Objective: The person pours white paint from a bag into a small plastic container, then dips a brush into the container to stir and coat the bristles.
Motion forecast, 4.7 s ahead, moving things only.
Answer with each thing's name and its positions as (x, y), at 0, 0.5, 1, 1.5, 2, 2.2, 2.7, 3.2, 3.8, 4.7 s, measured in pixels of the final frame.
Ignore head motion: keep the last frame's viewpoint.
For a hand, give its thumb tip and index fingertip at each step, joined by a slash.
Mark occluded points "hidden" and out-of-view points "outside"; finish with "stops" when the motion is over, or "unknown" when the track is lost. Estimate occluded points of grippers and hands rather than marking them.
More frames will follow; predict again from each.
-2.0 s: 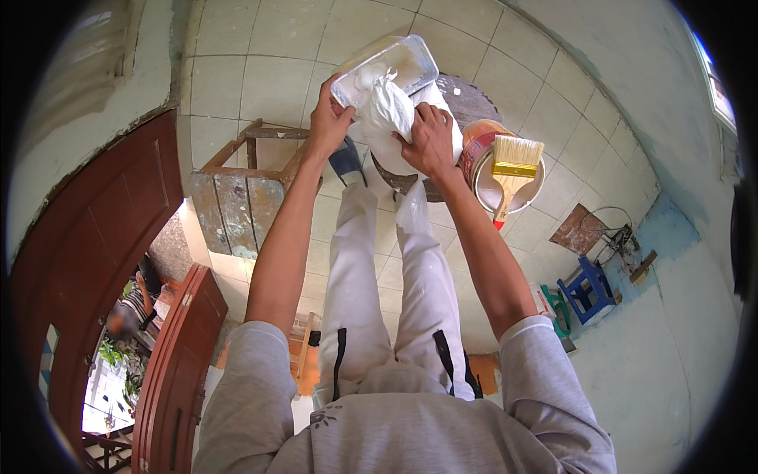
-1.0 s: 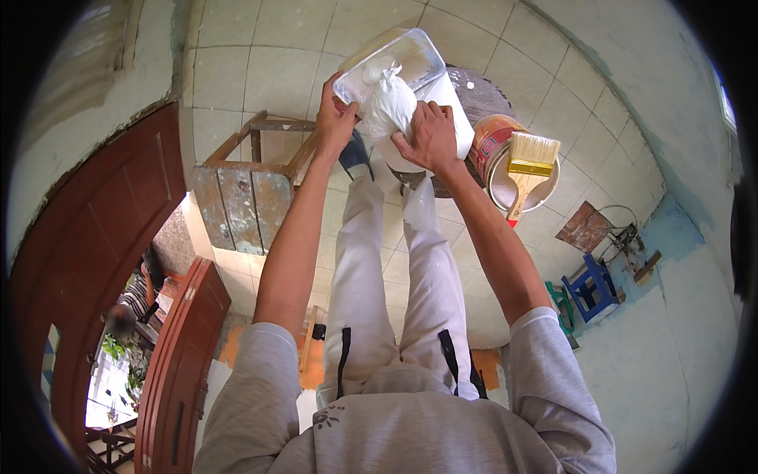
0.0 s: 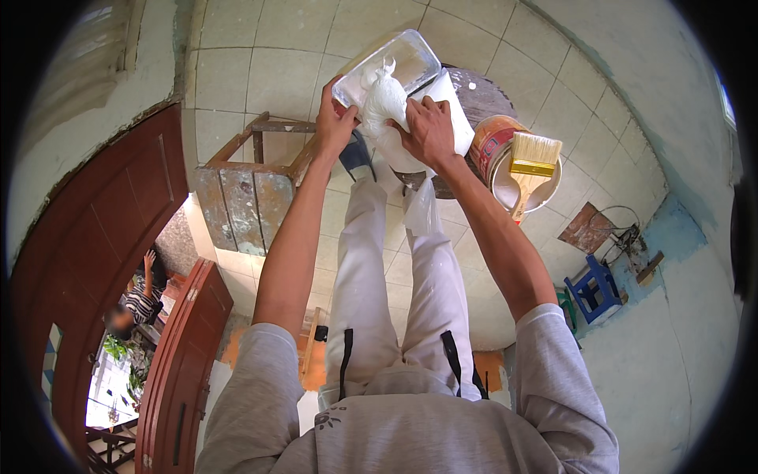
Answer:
right hand: (390, 125)/(406, 114) (400, 130)/(411, 121) (406, 129)/(409, 123) (397, 131)/(412, 118) (382, 152)/(421, 106) (389, 152)/(415, 113) (400, 138)/(406, 118) (411, 138)/(405, 121) (411, 136)/(403, 122) (388, 136)/(407, 120)

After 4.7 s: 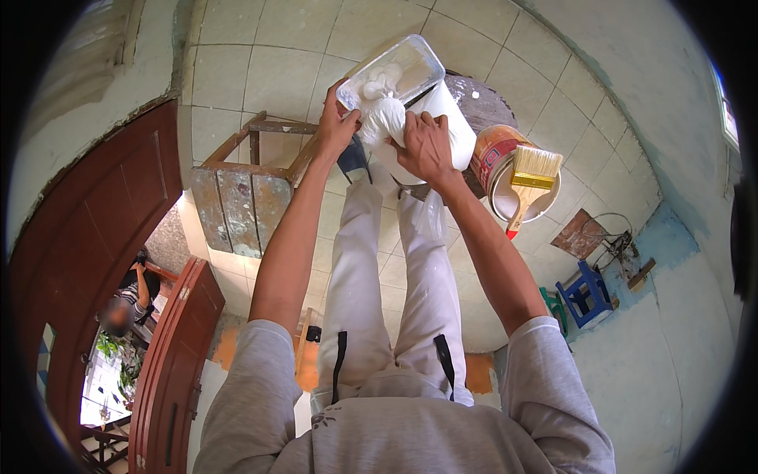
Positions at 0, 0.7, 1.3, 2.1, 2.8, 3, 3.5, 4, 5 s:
right hand: (388, 142)/(408, 126) (408, 144)/(400, 123) stops

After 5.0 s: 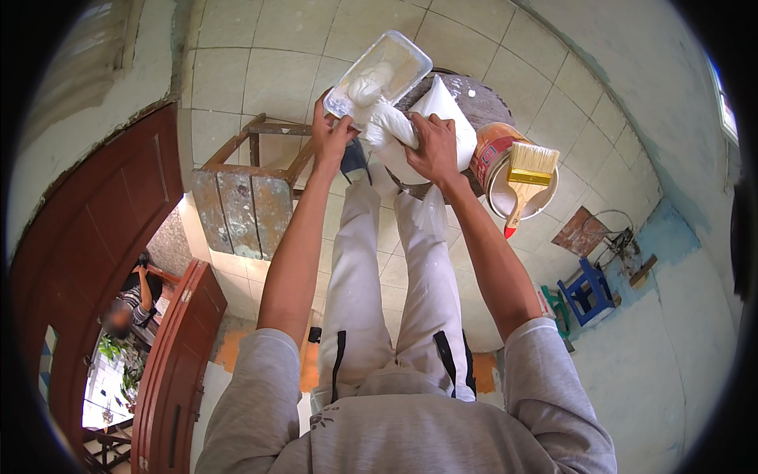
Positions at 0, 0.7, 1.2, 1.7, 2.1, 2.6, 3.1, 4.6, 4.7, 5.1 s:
clear rectangular plastic container: (378, 77) (374, 74) (374, 69) (374, 74) (374, 78) (376, 78) (367, 79) (383, 111) (383, 111) (373, 114)
plastic bag of white paint: (423, 130) (426, 130) (431, 132) (429, 132) (430, 132) (426, 133) (438, 134) (433, 136) stops
left hand: (354, 117)/(338, 94) (351, 116)/(333, 94) (349, 109)/(332, 89) (351, 116)/(332, 94) (350, 122)/(331, 99) (352, 121)/(336, 100) (344, 127)/(323, 104) (355, 163)/(334, 131) (355, 163)/(334, 132) (347, 167)/(329, 137)
right hand: (408, 146)/(408, 119) (414, 150)/(408, 116) (420, 154)/(411, 119) (414, 155)/(412, 122) (394, 149)/(410, 125) (411, 143)/(413, 134) (435, 181)/(440, 159) (447, 173)/(451, 172) (446, 173)/(451, 173) (436, 183)/(453, 179)

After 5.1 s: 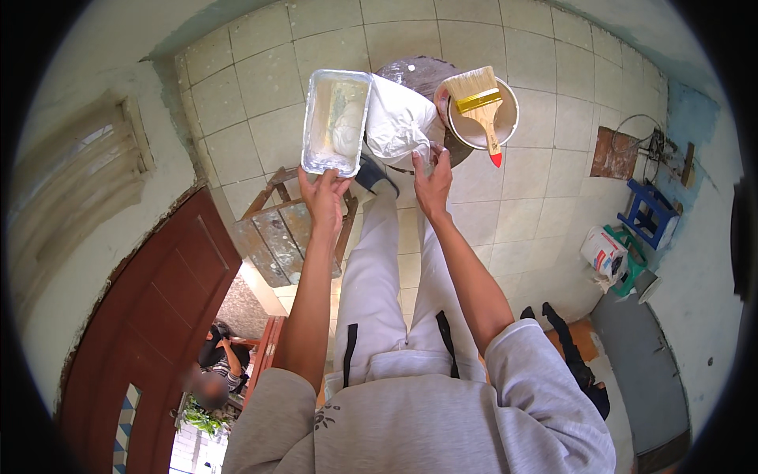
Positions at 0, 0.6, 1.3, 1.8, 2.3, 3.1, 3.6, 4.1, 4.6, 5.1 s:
clear rectangular plastic container: (336, 123) (334, 123) (356, 138) (294, 218) (293, 250) (283, 249) stops
wide wooden paintbrush: (480, 105) (480, 105) (480, 105) (480, 105) (480, 105) (480, 107) (487, 106) (521, 136) (520, 124) (502, 133)
left hand: (335, 170)/(315, 155) (338, 177)/(317, 163) (354, 195)/(329, 177) (317, 258)/(297, 246) (314, 276)/(301, 270) (307, 197)/(336, 159) (407, 130)/(428, 114) (430, 105)/(449, 91) (423, 107)/(442, 91) (432, 108)/(444, 93)
right hand: (417, 153)/(433, 145) (434, 177)/(442, 165) (437, 126)/(428, 118) (309, 179)/(313, 164) (294, 227)/(297, 214) (475, 150)/(489, 138) (494, 143)/(502, 136) (532, 170)/(535, 164) (527, 158)/(530, 154) (515, 167)/(519, 164)

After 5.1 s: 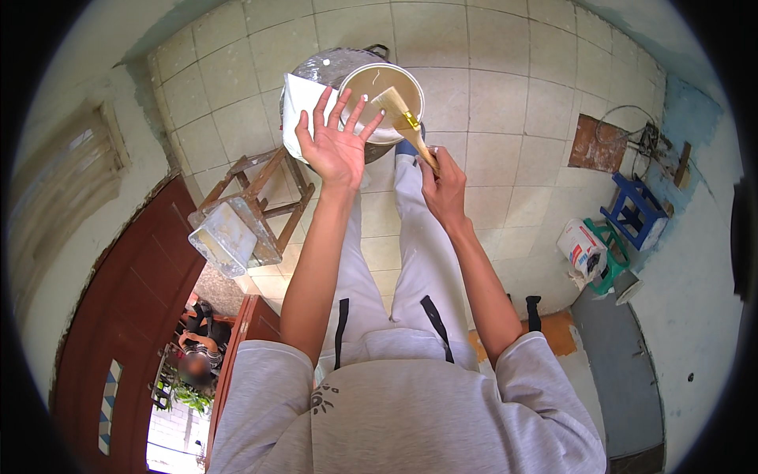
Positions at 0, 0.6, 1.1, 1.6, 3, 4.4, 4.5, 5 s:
wide wooden paintbrush: (406, 123) (451, 126) (457, 124) (446, 117) (447, 115) (438, 116) (440, 112) (413, 63)
small clear plastic cup: hidden hidden hidden hidden (371, 100) (378, 103) (377, 106) (389, 115)
left hand: (305, 112)/(334, 89) (386, 110)/(387, 103) (382, 114)/(384, 112) (389, 100)/(367, 83) (375, 103)/(370, 101) (367, 112)/(365, 92) (365, 116)/(362, 94) (379, 126)/(370, 97)
right hand: (424, 160)/(430, 155) (450, 163)/(458, 161) (456, 163)/(464, 160) (448, 155)/(455, 153) (449, 153)/(456, 150) (443, 153)/(449, 149) (440, 148)/(446, 145) (406, 109)/(420, 99)

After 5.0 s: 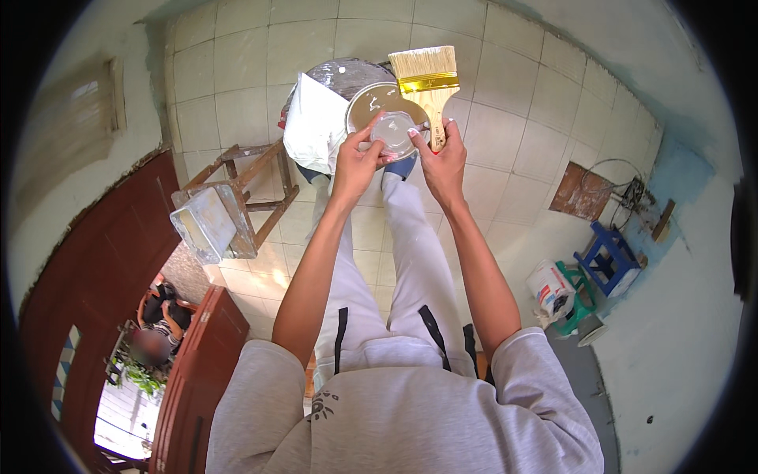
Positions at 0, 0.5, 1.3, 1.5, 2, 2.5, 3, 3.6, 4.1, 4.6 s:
wide wooden paintbrush: (429, 89) (438, 88) (191, 205) (184, 214) (207, 205) (214, 207) (220, 205) (245, 195) (444, 169) (456, 148)
small clear plastic cup: (394, 134) (391, 137) (206, 249) (200, 255) (205, 254) (207, 256) (212, 258) (210, 243) (348, 146) (391, 120)
left hand: (383, 142)/(380, 113) (392, 167)/(379, 118) (223, 255)/(192, 237) (213, 258)/(187, 245) (216, 261)/(194, 246) (217, 264)/(197, 249) (222, 266)/(202, 250) (224, 248)/(196, 236) (362, 166)/(331, 126) (391, 137)/(384, 102)
right hand: (413, 132)/(427, 125) (413, 134)/(428, 127) (201, 248)/(209, 233) (196, 248)/(204, 239) (215, 235)/(226, 229) (223, 236)/(233, 230) (229, 234)/(239, 226) (252, 228)/(259, 229) (427, 204)/(423, 207) (450, 185)/(448, 184)

